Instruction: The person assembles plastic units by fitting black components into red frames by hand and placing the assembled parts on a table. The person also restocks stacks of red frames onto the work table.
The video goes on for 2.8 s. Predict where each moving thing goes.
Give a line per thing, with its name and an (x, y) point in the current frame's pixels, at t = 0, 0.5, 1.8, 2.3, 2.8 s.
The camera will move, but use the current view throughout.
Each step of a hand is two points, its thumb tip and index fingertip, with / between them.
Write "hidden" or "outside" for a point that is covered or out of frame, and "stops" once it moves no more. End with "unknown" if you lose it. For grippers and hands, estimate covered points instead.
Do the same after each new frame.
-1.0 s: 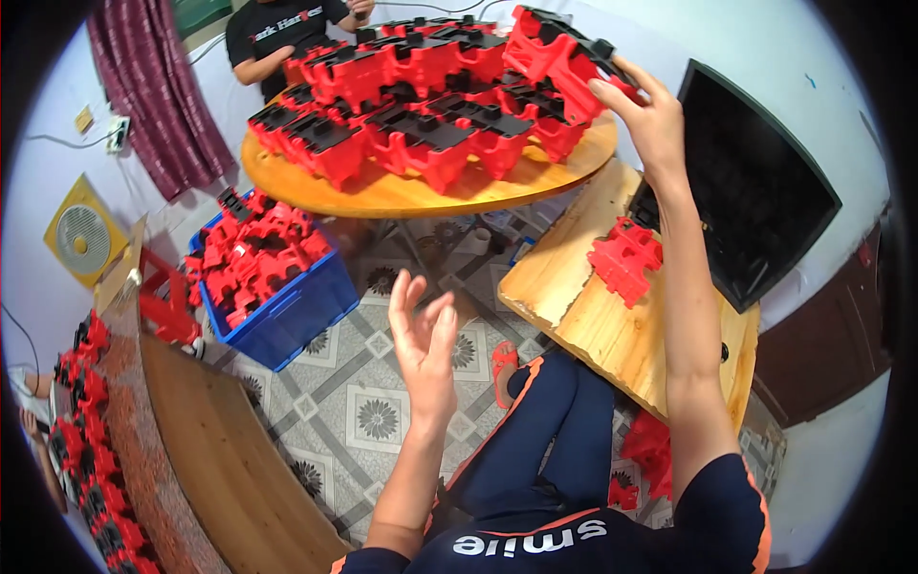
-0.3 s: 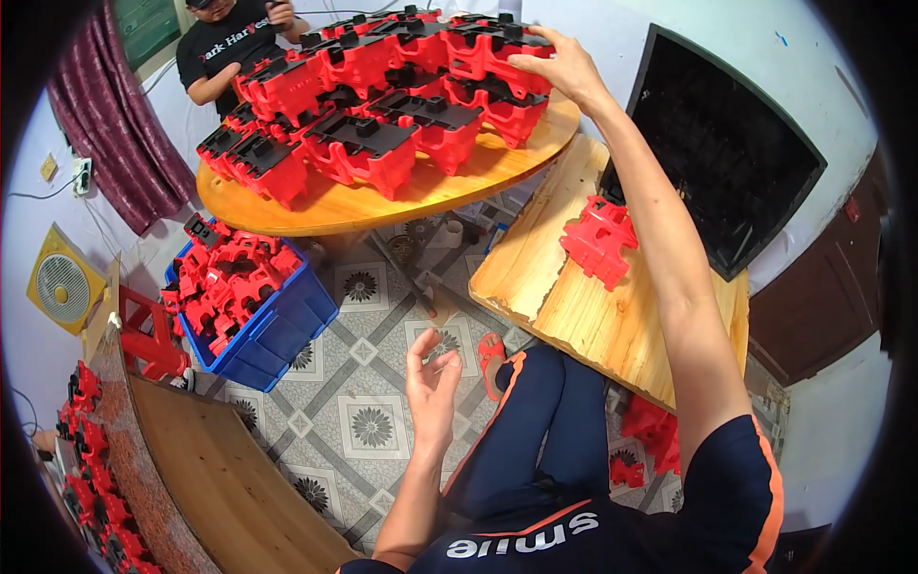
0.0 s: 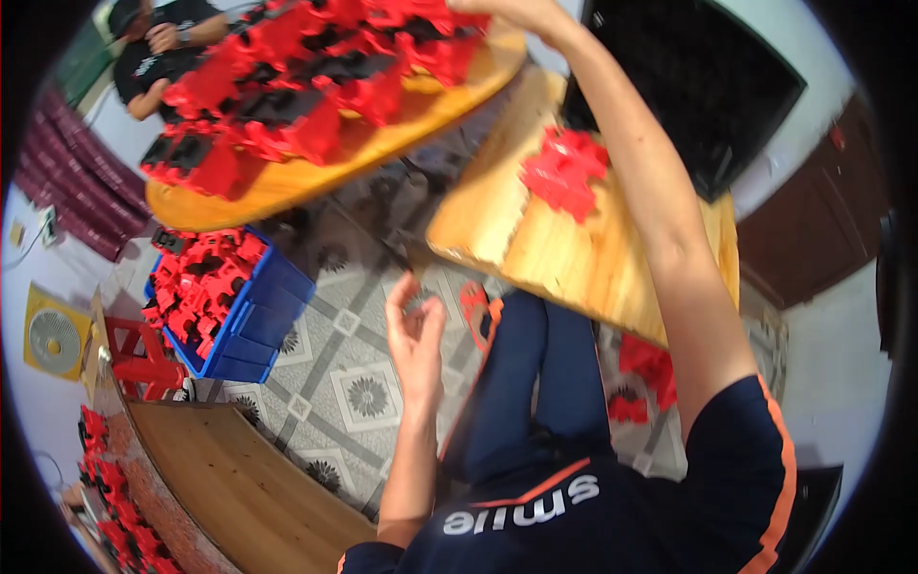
red plastic frame: (564, 174) (575, 175) (578, 271) (590, 287) (549, 276)
black plastic base plate: hidden (636, 151) (633, 276) (607, 289) (565, 274)
left hand: (440, 305)/(409, 276) (558, 181)/(557, 157) (588, 288)/(573, 236) (598, 296)/(564, 235) (547, 258)/(515, 234)
right hand: outside (576, 213)/(585, 207) (645, 306)/(634, 288) (631, 275)/(637, 245) (585, 290)/(585, 242)

